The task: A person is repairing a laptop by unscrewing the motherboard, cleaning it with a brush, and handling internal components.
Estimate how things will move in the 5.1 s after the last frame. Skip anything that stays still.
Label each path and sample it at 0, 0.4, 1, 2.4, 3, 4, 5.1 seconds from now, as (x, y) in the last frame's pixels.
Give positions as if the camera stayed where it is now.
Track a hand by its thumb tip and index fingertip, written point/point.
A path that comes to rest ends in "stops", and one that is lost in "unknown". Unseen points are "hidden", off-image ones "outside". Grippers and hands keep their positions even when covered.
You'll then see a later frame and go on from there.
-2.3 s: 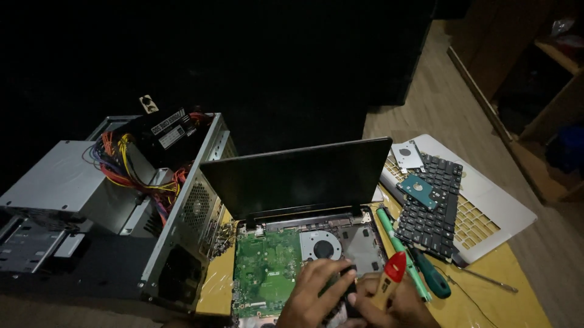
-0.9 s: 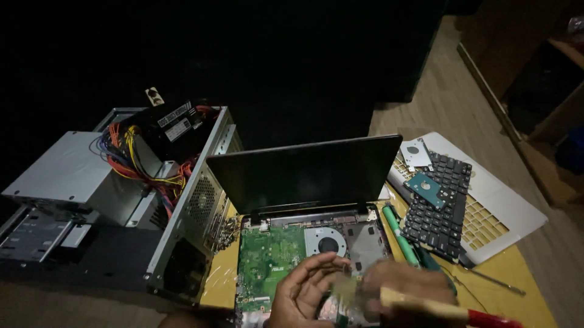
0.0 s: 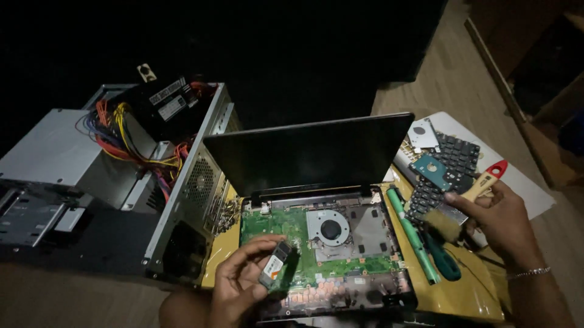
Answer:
wooden paintbrush with red tip: (464, 200) (443, 196) (441, 202) stops
M.2 SSD stick: (275, 265) (276, 265) (308, 269) (342, 268) (336, 252) stops
left hand: (267, 282)/(276, 246) (272, 281)/(277, 248) (301, 278)/(313, 247) (323, 277)/(322, 252) (312, 274)/(304, 250) (312, 273)/(304, 250) (314, 272)/(311, 252)
right hand: (447, 199)/(468, 186) (435, 200)/(449, 195) (435, 241)/(434, 226) (367, 276)/(358, 258) (349, 259)/(342, 243) (347, 257)/(340, 244) (350, 251)/(347, 246)

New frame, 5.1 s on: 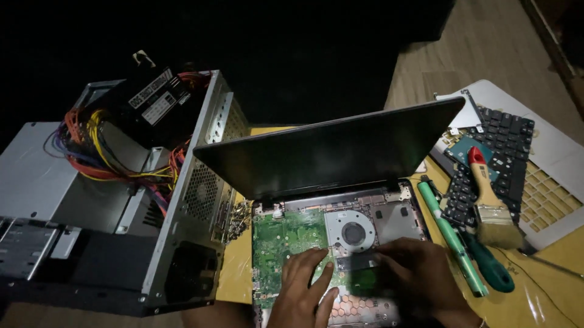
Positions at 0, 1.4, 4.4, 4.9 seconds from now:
left hand: (338, 289)/(333, 265) (387, 295)/(375, 255) (403, 318)/(381, 262) (407, 313)/(382, 263)
right hand: (377, 260)/(374, 253) (384, 277)/(384, 271) unknown

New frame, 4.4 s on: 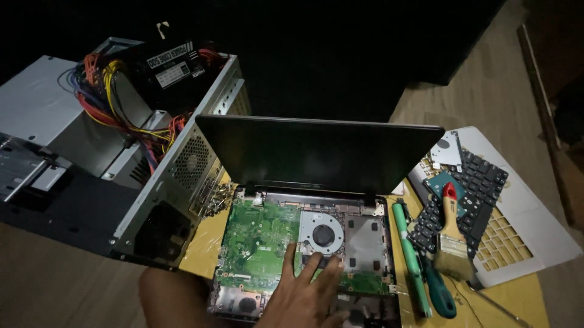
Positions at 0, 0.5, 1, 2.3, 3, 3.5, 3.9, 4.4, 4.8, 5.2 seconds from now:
wooden paintbrush with red tip: (451, 232) (451, 232) (451, 232) (382, 262) (291, 260) (279, 236) (265, 242) (241, 239) (267, 255) (311, 235)
left hand: (352, 320)/(344, 264) (357, 315)/(345, 266) (300, 286)/(287, 241) (251, 267)/(245, 247) (249, 261)/(248, 225) (247, 263)/(246, 223) (225, 267)/(225, 207) (152, 250)/(193, 198) (222, 265)/(239, 217) (259, 277)/(258, 226)

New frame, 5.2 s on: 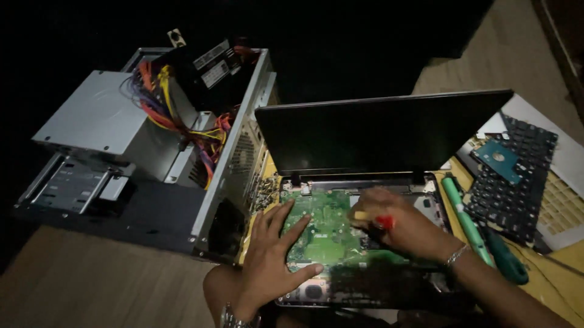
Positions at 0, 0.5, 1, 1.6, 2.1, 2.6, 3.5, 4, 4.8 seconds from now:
wooden paintbrush with red tip: (365, 218) (386, 200) (367, 196) (399, 282) (385, 212) (348, 200) (331, 178) (364, 178) (405, 173)
left hand: (324, 264)/(312, 214) (360, 258)/(315, 217) (357, 260)/(343, 213) (357, 260)/(344, 214) (360, 263)/(362, 213) stops
right hand: (356, 235)/(347, 235) (377, 222)/(380, 222) (370, 213)/(366, 211) (394, 281)/(380, 271) (374, 216)/(383, 220) (362, 205)/(353, 208) (351, 184)/(341, 186) (371, 188)/(365, 185) (410, 184)/(407, 181)

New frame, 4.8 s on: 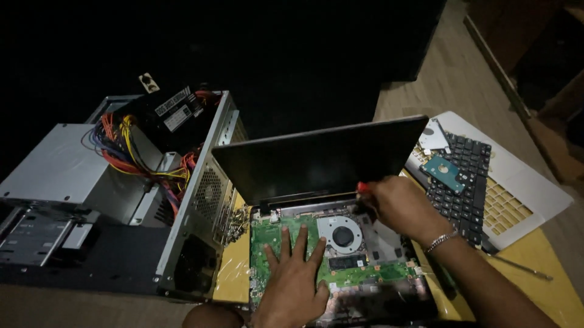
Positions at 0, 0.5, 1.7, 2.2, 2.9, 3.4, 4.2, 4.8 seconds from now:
wooden paintbrush with red tip: (363, 196) (356, 207) (336, 212) (383, 234) (400, 232) (406, 213) (383, 206) (395, 232)
right hand: (368, 206)/(366, 203) (373, 216)/(370, 210) (342, 219)/(345, 214) (380, 234)/(380, 242) (402, 241)/(401, 240) (405, 230)/(405, 237) (403, 203)/(392, 208) (401, 232)/(395, 239)

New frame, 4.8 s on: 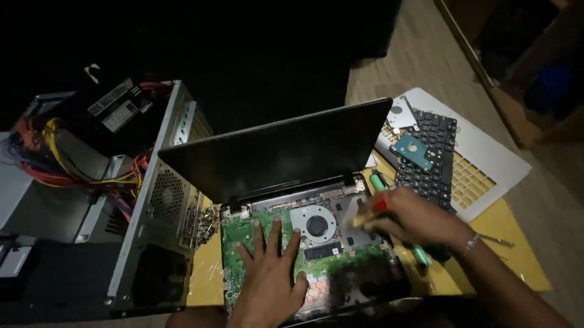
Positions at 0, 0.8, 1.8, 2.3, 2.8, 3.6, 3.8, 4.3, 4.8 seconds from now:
wooden paintbrush with red tip: (367, 216) (373, 242) (309, 291) (275, 317) outside (310, 297) (329, 273) (363, 270) (387, 255)
left hand: (304, 272)/(297, 228) (308, 268)/(298, 227) (256, 277)/(258, 252) (239, 270)/(257, 252) (244, 271)/(260, 253) (292, 278)/(261, 266) (304, 279)/(270, 256) (301, 279)/(272, 232) (300, 280)/(273, 231)
right hand: (373, 216)/(367, 223) (372, 255)/(371, 256) (357, 283)/(347, 282) outside outside (318, 307)/(306, 308) (331, 293)/(337, 292) (370, 271)/(365, 279) (395, 257)/(386, 272)

